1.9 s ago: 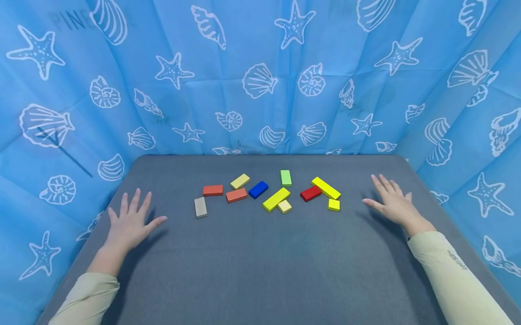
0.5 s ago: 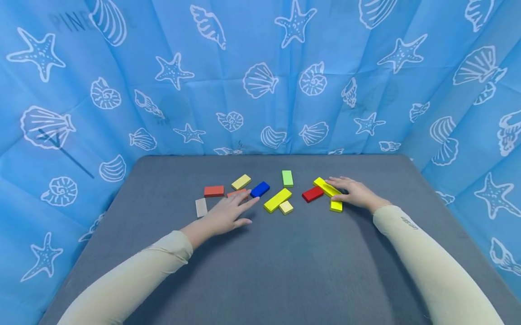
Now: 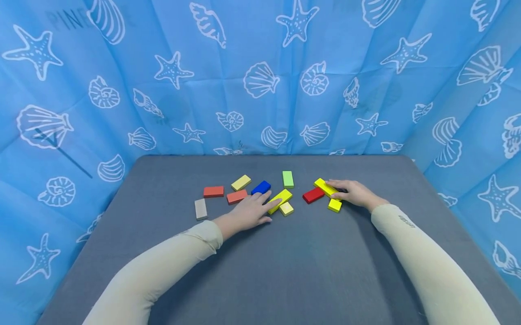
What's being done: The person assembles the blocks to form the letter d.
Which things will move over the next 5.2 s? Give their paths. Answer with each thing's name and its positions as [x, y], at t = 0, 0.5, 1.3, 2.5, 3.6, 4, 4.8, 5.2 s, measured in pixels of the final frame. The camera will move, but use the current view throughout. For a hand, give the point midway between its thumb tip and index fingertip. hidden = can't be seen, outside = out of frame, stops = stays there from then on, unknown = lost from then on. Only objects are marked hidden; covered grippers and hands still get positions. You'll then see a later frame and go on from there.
long yellow block: [279, 200] [279, 199] [274, 200] [256, 220] [269, 238] [279, 243] [287, 243] [291, 243]
long yellow block: [328, 189] [328, 188] [329, 186] [315, 196] [282, 211] [290, 209] stops
left hand: [282, 212] [287, 209] [279, 208] [261, 231] [272, 248] [284, 254] [295, 251] [300, 250]
right hand: [334, 189] [333, 192] [336, 189] [326, 188] [285, 197] [296, 199] [294, 204] [293, 203]

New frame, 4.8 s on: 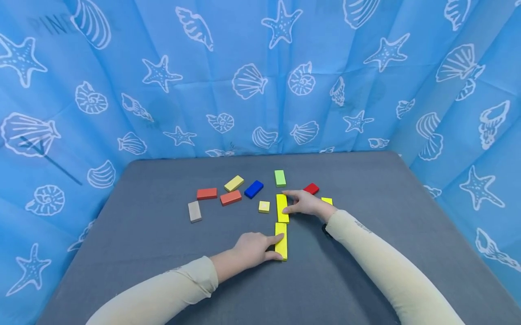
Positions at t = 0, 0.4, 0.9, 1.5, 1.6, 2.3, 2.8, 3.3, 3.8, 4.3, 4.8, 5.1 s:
dark red block: [312, 189] [312, 189] [312, 189] [312, 189] [312, 189] [312, 189] [317, 186] [322, 177] stops
left hand: [289, 248] [294, 247] [295, 244] [295, 244] [295, 244] [295, 244] [288, 226] [289, 220] stops
right hand: [287, 202] [285, 201] [286, 199] [286, 200] [286, 200] [286, 200] [293, 192] [291, 179] [287, 176] [286, 178] stops

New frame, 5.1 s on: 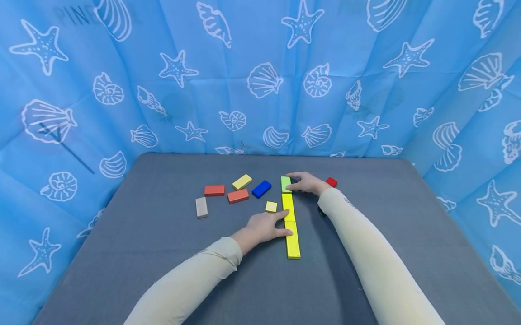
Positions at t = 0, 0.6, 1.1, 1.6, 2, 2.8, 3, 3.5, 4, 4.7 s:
blue block: [261, 189] [261, 189] [261, 189] [261, 189] [261, 189] [261, 189] [263, 185] [278, 169] [287, 165] [283, 171]
right hand: [291, 182] [291, 184] [290, 184] [283, 175] unknown

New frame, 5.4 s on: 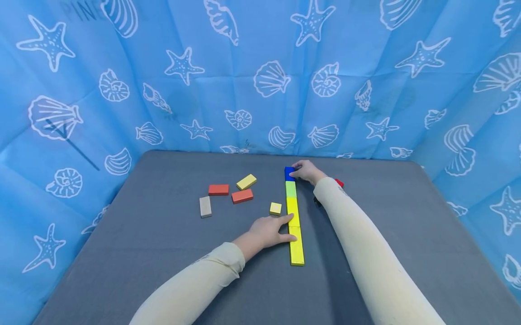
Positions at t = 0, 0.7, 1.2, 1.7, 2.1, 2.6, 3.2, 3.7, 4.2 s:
long yellow block: [296, 246] [295, 251] [296, 255] stops
left hand: [300, 228] [300, 233] [300, 236] [300, 237] [300, 237] [287, 238] [265, 224] [273, 210] [281, 210]
right hand: [297, 171] [297, 175] [297, 176] [298, 175] [299, 190] [298, 222] [298, 236] stops

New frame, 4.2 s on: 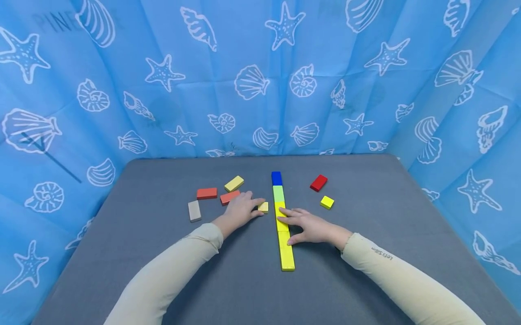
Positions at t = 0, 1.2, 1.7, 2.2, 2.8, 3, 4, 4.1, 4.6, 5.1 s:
small pale yellow square block: [263, 207] [230, 211] [218, 206] stops
orange block: [229, 197] [238, 196] [231, 199] [257, 206] [259, 203] [262, 201] stops
left hand: [269, 208] [248, 194] [239, 199] [267, 206] [260, 208] [262, 206] [265, 205] [265, 205] [263, 207] [235, 208]

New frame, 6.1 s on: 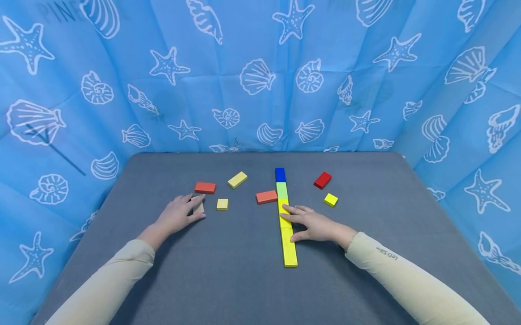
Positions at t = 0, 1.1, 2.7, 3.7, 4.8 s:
grey-beige block: [198, 206] [229, 208] [238, 205] [247, 203] [249, 202]
left hand: [209, 205] [239, 212] [243, 210] [251, 209] [253, 209]

